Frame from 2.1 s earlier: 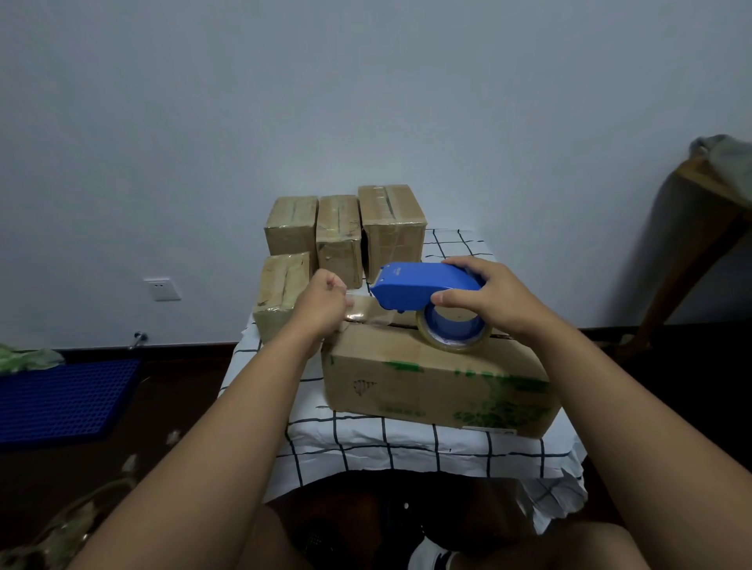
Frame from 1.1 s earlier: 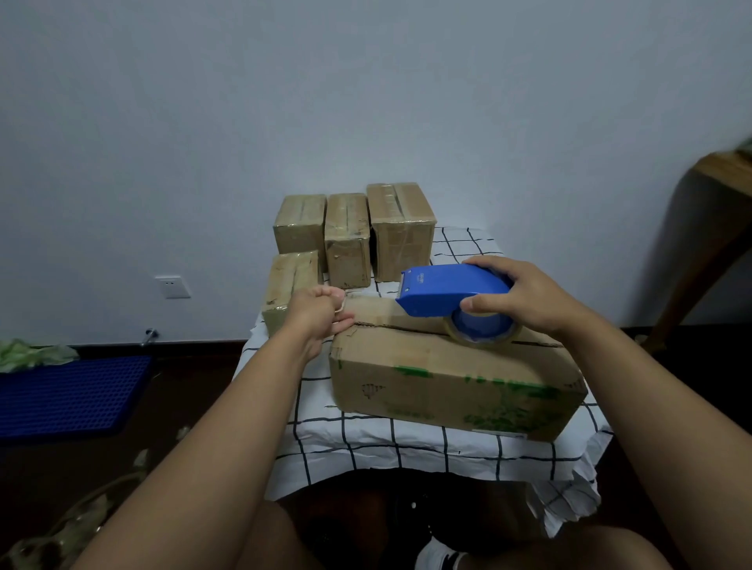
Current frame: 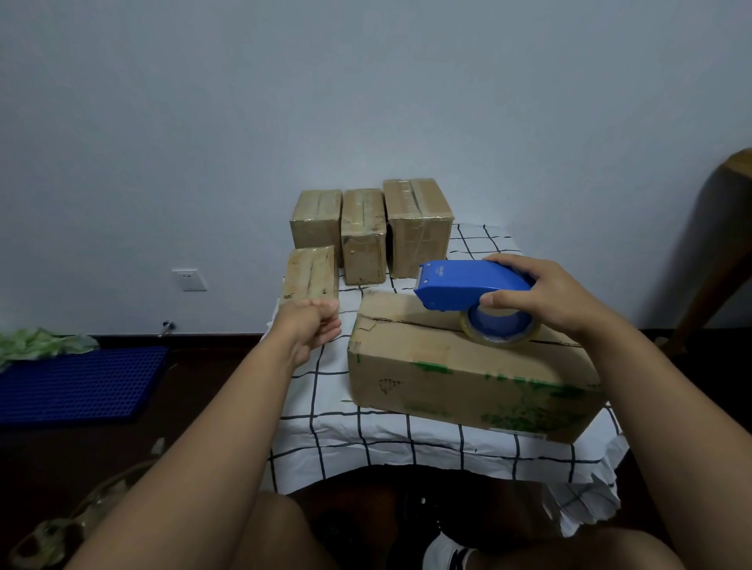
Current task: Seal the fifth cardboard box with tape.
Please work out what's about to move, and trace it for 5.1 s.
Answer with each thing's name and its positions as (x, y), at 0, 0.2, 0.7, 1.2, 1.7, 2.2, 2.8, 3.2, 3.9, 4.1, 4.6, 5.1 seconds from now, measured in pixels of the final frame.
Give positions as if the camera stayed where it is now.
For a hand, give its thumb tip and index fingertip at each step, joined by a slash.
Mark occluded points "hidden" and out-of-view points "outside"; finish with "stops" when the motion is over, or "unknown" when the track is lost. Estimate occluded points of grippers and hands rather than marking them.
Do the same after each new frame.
blue tape dispenser with clear tape roll: (476, 293) (484, 292) (482, 291) (481, 292) (481, 295) (485, 300) (514, 308) (515, 310) (509, 310) (509, 310) (562, 315) (554, 315)
long cardboard box with green print: (472, 367) (472, 367) (472, 367) (472, 367) (476, 368) (483, 369) (484, 371) (485, 371) (482, 370) (484, 370) (490, 372) (494, 371)
left hand: (334, 307)/(335, 308) (343, 307)/(343, 309) (351, 318)/(355, 320) (348, 329)/(350, 321) (427, 348)/(374, 286) (454, 345)/(412, 294) (447, 343)/(401, 294) (447, 341)/(397, 298) (469, 344)/(441, 304) (468, 345)/(438, 304) (470, 344)/(438, 302) (531, 362)/(476, 310)
right hand: (482, 297)/(480, 264) (490, 298)/(491, 261) (490, 297)/(489, 261) (490, 300)/(490, 264) (487, 300)/(490, 264) (487, 303)/(491, 271) (515, 312)/(509, 280) (515, 313)/(509, 286) (509, 312)/(507, 278) (512, 310)/(508, 272) (564, 319)/(555, 280) (556, 316)/(551, 276)

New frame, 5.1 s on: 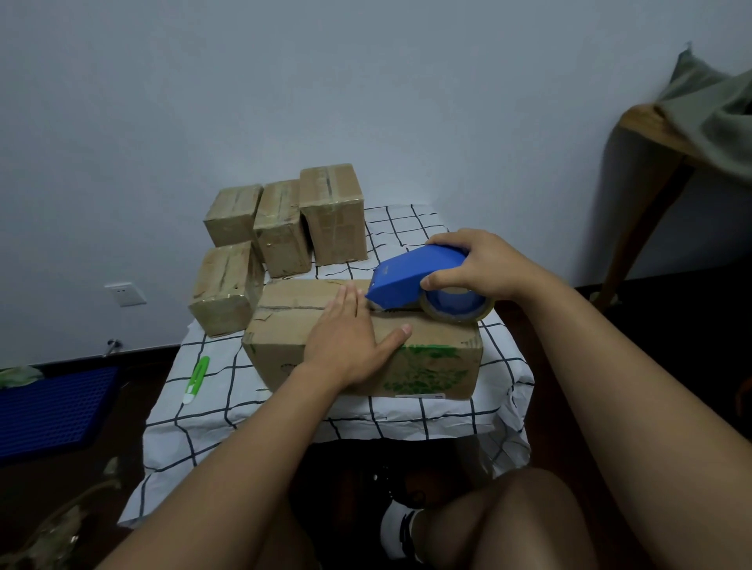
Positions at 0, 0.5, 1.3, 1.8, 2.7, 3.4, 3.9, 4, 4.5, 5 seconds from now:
blue tape dispenser with clear tape roll: (427, 280) (431, 282) (481, 283) (514, 294) (566, 304) (557, 310) (545, 297) (543, 298) (542, 283) (548, 282)
left hand: (408, 326)/(369, 285) (406, 333)/(379, 286) (456, 327)/(422, 279) (454, 329)/(419, 280) (455, 331)/(443, 289) (494, 342)/(479, 296) (495, 343)/(478, 289) (494, 343)/(478, 288) (497, 342)/(490, 300) (499, 350)/(492, 306)
right hand: (424, 280)/(423, 243) (428, 282)/(426, 242) (483, 289)/(473, 263) (519, 301)/(511, 267) (571, 314)/(567, 280) (551, 316)/(544, 285) (539, 303)/(529, 268) (536, 319)/(526, 281) (530, 293)/(551, 249) (541, 279)/(576, 252)

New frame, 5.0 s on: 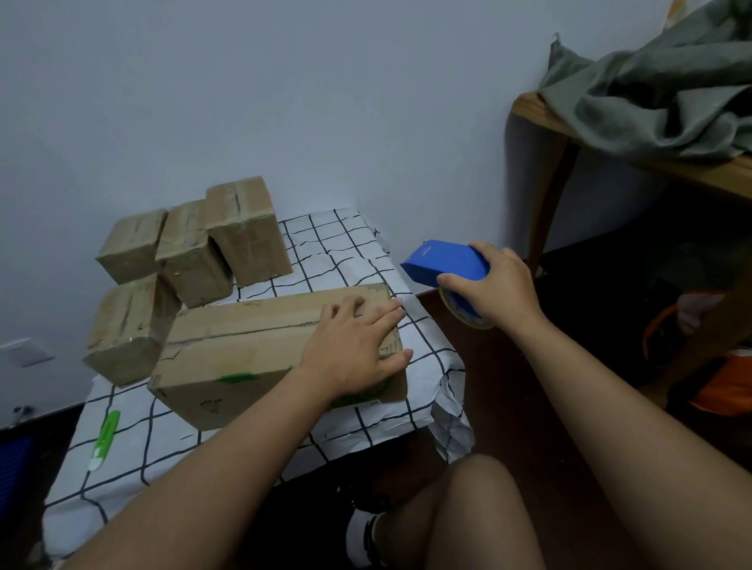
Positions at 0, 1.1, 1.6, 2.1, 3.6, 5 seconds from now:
blue tape dispenser with clear tape roll: (451, 273) (368, 254) (313, 275) (215, 294) (239, 285) (233, 283)
long cardboard box with green print: (282, 355) (277, 356) (274, 359) (264, 363) (264, 356) (286, 347)
left hand: (412, 349)/(403, 305) (371, 369)/(361, 300) (280, 373)/(249, 318) (223, 381)/(189, 333) (210, 388)/(167, 337) (227, 386)/(159, 339)
right hand: (442, 272)/(472, 241) (362, 260)/(382, 230) (306, 282)/(320, 243) (203, 300)/(225, 262) (234, 285)/(253, 252) (223, 282)/(254, 252)

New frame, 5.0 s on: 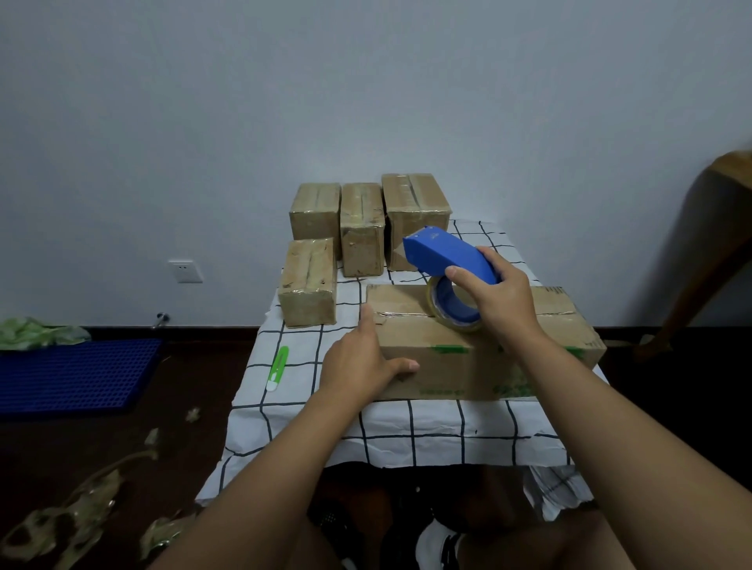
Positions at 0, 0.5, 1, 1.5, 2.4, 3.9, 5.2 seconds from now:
blue tape dispenser with clear tape roll: (451, 269) (453, 261) (509, 255) (512, 251) (555, 266) (555, 326) (595, 362)
long cardboard box with green print: (479, 342) (478, 342) (467, 342) (450, 336) (482, 331) (479, 320) (479, 320)
left hand: (416, 360)/(362, 298) (402, 363)/(357, 331) (418, 350)/(415, 281) (475, 348)/(407, 300) (500, 366)/(490, 314) (478, 306)/(486, 324) (440, 326)/(443, 335)
right hand: (453, 266)/(473, 246) (452, 260)/(470, 242) (516, 255)/(535, 235) (516, 252)/(539, 235) (563, 271)/(587, 244) (587, 344)/(565, 292) (609, 384)/(596, 322)

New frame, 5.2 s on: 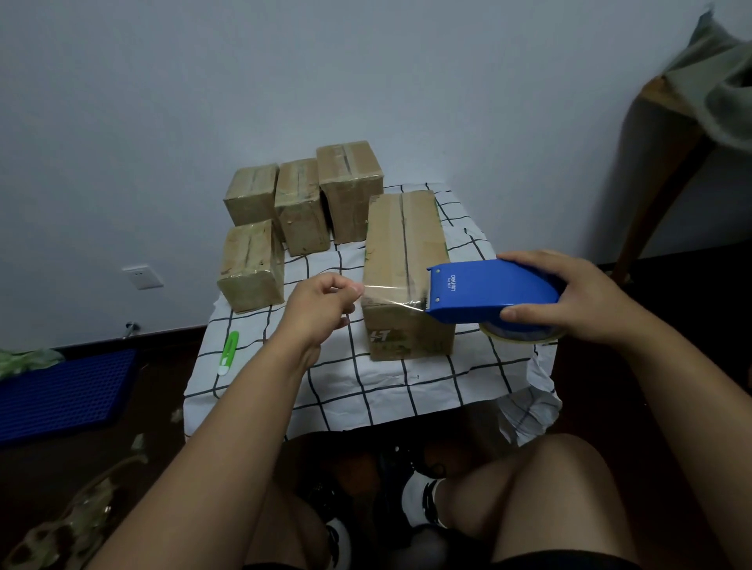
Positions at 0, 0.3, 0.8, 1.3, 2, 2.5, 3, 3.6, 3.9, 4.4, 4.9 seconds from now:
blue tape dispenser with clear tape roll: (493, 295) (514, 281) (540, 282) (545, 280) (548, 275) (545, 277) (536, 283) (533, 290) (515, 287) (504, 289) (503, 290)
left hand: (357, 285)/(360, 293) (329, 280)/(330, 286) (355, 296)/(359, 298) (356, 288)/(358, 293) (360, 297)/(360, 302) (362, 298)/(363, 305) (361, 296)/(353, 279) (441, 330)/(443, 294) (448, 323)/(455, 286) (447, 331)/(453, 290) (450, 334)/(458, 286)
right hand: (503, 312)/(494, 257) (519, 299)/(509, 244) (551, 295)/(534, 246) (543, 289)/(532, 243) (548, 279)/(530, 239) (539, 279)/(528, 240) (534, 292)/(520, 250) (525, 297)/(515, 256) (505, 296)/(496, 254) (500, 302)/(495, 262) (499, 304)/(496, 264)

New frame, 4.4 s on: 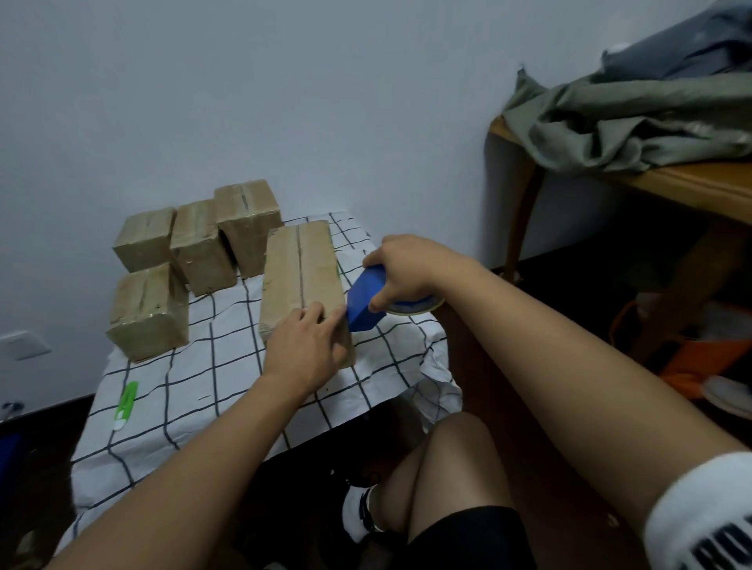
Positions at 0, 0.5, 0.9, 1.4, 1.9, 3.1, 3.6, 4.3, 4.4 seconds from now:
blue tape dispenser with clear tape roll: (376, 296) (374, 297) (385, 300) (387, 283) (381, 251) (315, 244) (286, 251) stops
left hand: (337, 341)/(340, 304) (339, 343)/(342, 300) (341, 346)/(344, 300) (343, 341)/(345, 295) (333, 330)/(348, 304) (300, 309)/(302, 313) (297, 326)/(289, 326) (292, 326)/(289, 323) (279, 325)/(279, 321)
right hand: (371, 307)/(368, 274) (370, 309)/(368, 276) (383, 314)/(381, 280) (380, 298)/(391, 260) (375, 260)/(400, 227) (310, 241)/(328, 227) (281, 253)/(303, 230) (286, 257)/(298, 238) (286, 255)/(300, 237)

